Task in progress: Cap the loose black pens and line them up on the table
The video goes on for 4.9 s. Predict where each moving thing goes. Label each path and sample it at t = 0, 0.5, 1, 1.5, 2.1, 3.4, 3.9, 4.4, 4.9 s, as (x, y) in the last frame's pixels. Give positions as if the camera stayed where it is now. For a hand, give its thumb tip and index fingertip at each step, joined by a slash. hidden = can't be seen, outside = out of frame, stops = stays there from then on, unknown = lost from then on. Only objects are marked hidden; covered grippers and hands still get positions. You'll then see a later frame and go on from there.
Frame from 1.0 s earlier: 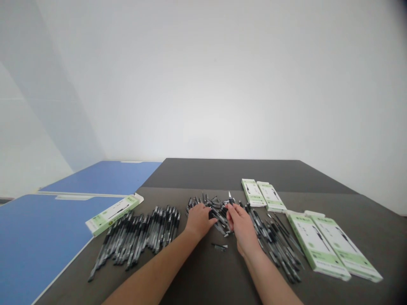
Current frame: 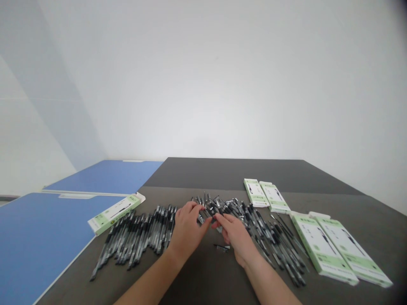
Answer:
black gel pen: (215, 216) (212, 223) (204, 225) (205, 225) (196, 238) (176, 253) stops
clear and black pen cap: (201, 219) (206, 223) (193, 213) (201, 221) hidden hidden hidden hidden hidden
left hand: (208, 219)/(205, 210) (206, 223)/(210, 221) (188, 212)/(192, 211) (200, 218)/(204, 220) (163, 235)/(168, 228) (164, 243)/(170, 236) (165, 244)/(171, 236) (165, 245)/(172, 237) (180, 229)/(185, 225)
right hand: (218, 213)/(216, 226) (208, 226)/(211, 237) (209, 228)/(210, 241) (209, 228)/(206, 238) (203, 243)/(200, 230) (228, 223)/(228, 225) (221, 220)/(223, 222) (219, 228)/(218, 230) (210, 232)/(210, 237)

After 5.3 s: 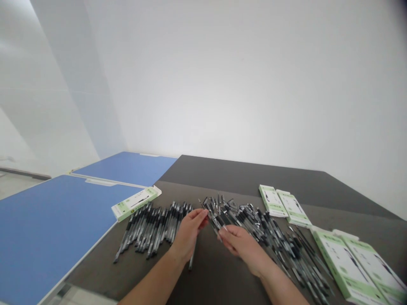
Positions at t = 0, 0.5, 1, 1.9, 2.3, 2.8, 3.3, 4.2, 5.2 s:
black gel pen: (217, 226) (215, 232) (216, 231) (236, 216) (245, 209) (244, 208) (244, 208) (239, 210) (218, 230)
thin pen refill: (205, 208) (198, 215) (199, 215) hidden hidden hidden hidden hidden hidden
small silver pen tip: hidden hidden hidden hidden hidden hidden hidden (213, 206) (207, 215)
left hand: (206, 212)/(208, 213) (190, 206)/(191, 206) (190, 206)/(190, 206) (203, 214)/(204, 210) (211, 216)/(212, 216) (213, 219)/(215, 221) (214, 218)/(215, 221) (213, 209)/(214, 205) (205, 215)/(205, 214)
right hand: (221, 232)/(220, 242) (217, 238)/(219, 253) (217, 237)/(219, 252) unknown

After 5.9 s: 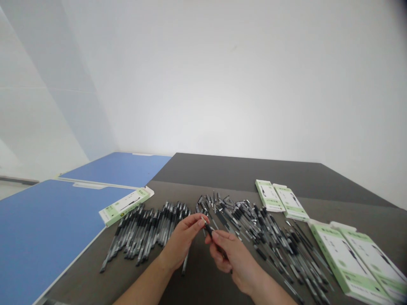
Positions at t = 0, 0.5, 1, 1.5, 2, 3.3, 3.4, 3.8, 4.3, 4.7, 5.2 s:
black gel pen: (214, 237) (212, 233) (211, 234) (210, 234) (228, 216) (219, 221) (219, 221) (213, 228) (214, 226) (214, 234) (196, 235)
clear and black pen cap: hidden hidden hidden hidden hidden (202, 205) (201, 206) (202, 212) (209, 219) hidden hidden
left hand: (205, 222)/(209, 223) (207, 223)/(211, 224) (207, 225)/(211, 227) (206, 223)/(212, 226) (192, 211)/(193, 210) (202, 204)/(205, 203) (200, 204)/(203, 203) (199, 210)/(202, 209) (210, 216)/(214, 216) (192, 242)/(199, 232) (184, 247)/(192, 236)
right hand: (212, 233)/(206, 241) (209, 235)/(209, 237) (211, 233)/(207, 243) (210, 236)/(207, 245) (228, 218)/(223, 224) (216, 224)/(215, 231) (215, 225)/(214, 231) (214, 232)/(211, 240) (215, 230)/(214, 241) (212, 240)/(205, 232) (196, 247)/(196, 231)

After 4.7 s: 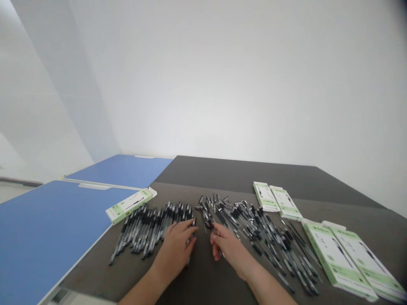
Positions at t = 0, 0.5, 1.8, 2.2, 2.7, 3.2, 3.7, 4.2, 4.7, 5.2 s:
black gel pen: (214, 230) (197, 233) hidden hidden hidden hidden hidden hidden hidden hidden
left hand: (194, 238)/(200, 229) (186, 243)/(193, 233) (198, 232)/(204, 221) (208, 228)/(214, 223) (211, 236)/(213, 241) (210, 229)/(216, 228) (210, 230)/(215, 230) (207, 227)/(211, 225) (210, 237)/(216, 234) (206, 227)/(211, 223)
right hand: (213, 236)/(206, 229) (197, 243)/(197, 229) (223, 209)/(220, 214) (223, 220)/(224, 221) (221, 236)/(221, 235) (245, 213)/(243, 217) (233, 217)/(234, 220) (235, 218)/(235, 218) (238, 216)/(237, 222) (232, 220)/(227, 222)

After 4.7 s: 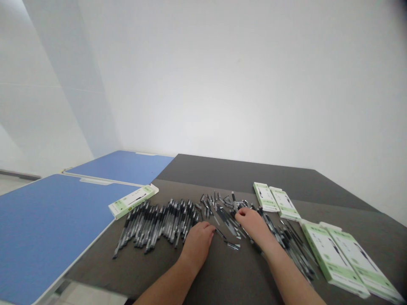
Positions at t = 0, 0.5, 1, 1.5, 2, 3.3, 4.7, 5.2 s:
black gel pen: hidden hidden hidden (216, 224) (217, 226) (213, 233) (237, 203) (224, 214)
thin pen refill: hidden hidden hidden (209, 218) (191, 211) (193, 213) hidden hidden
small silver pen tip: hidden hidden (213, 231) (213, 231) (213, 231) hidden (215, 227) (204, 209)
left hand: (211, 234)/(217, 231) (208, 224)/(212, 220) (205, 223)/(209, 221) (206, 215)/(211, 219) (188, 207)/(191, 209) (188, 208)/(190, 208) (215, 228)/(216, 230) (205, 209)/(208, 212)
right hand: (239, 214)/(237, 220) (232, 219)/(228, 220) (218, 219)/(218, 218) (219, 227)/(217, 232) (220, 232)/(219, 248) (216, 239)/(220, 252) (234, 212)/(231, 223) (223, 222)/(219, 228)

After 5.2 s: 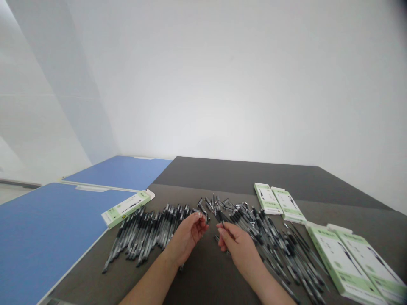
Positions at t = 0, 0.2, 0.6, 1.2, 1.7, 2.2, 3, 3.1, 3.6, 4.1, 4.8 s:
black gel pen: (221, 220) (213, 226) (211, 233) (211, 227) (213, 232) (212, 229) (226, 217) (225, 217) (223, 217) (213, 228) (213, 227)
left hand: (201, 215)/(204, 218) (196, 214)/(200, 214) (198, 215)/(201, 215) (204, 219)/(206, 220) (204, 220)/(210, 220) (206, 220)/(211, 221) (205, 214)/(203, 217) (205, 215)/(204, 217) (208, 211)/(212, 211) (198, 213)/(200, 212) (206, 217)/(209, 217)
right hand: (221, 229)/(217, 235) (215, 239)/(211, 242) (213, 244)/(210, 251) (216, 234)/(213, 234) (216, 231)/(208, 237) (211, 238)/(211, 235) (228, 219)/(224, 223) (228, 219)/(225, 225) (224, 221)/(224, 229) (215, 234)/(211, 236) (216, 231)/(214, 240)

